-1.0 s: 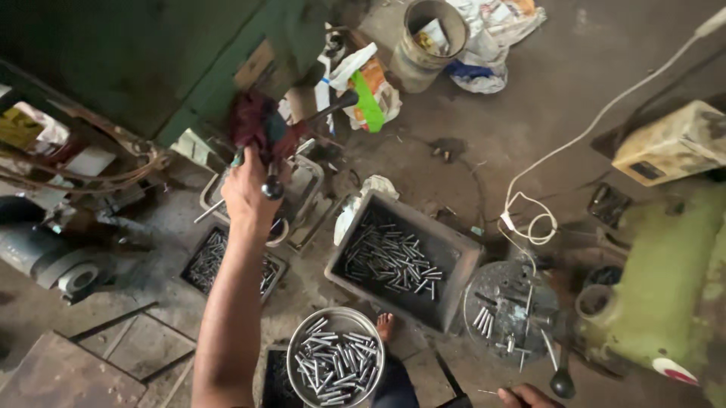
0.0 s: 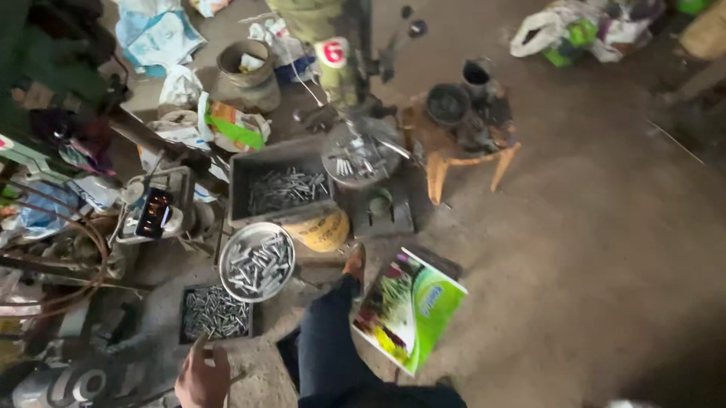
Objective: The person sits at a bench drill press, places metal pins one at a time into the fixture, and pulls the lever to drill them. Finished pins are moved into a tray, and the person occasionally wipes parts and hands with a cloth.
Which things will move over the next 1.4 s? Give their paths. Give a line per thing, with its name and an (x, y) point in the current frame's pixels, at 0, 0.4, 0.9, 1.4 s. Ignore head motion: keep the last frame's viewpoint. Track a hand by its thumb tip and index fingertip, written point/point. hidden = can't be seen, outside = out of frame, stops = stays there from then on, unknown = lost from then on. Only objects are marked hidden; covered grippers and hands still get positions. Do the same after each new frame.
left hand: (216, 345)/(202, 332) (237, 381)/(228, 368) outside outside
right hand: (552, 374)/(561, 387) (513, 367)/(507, 378) outside outside

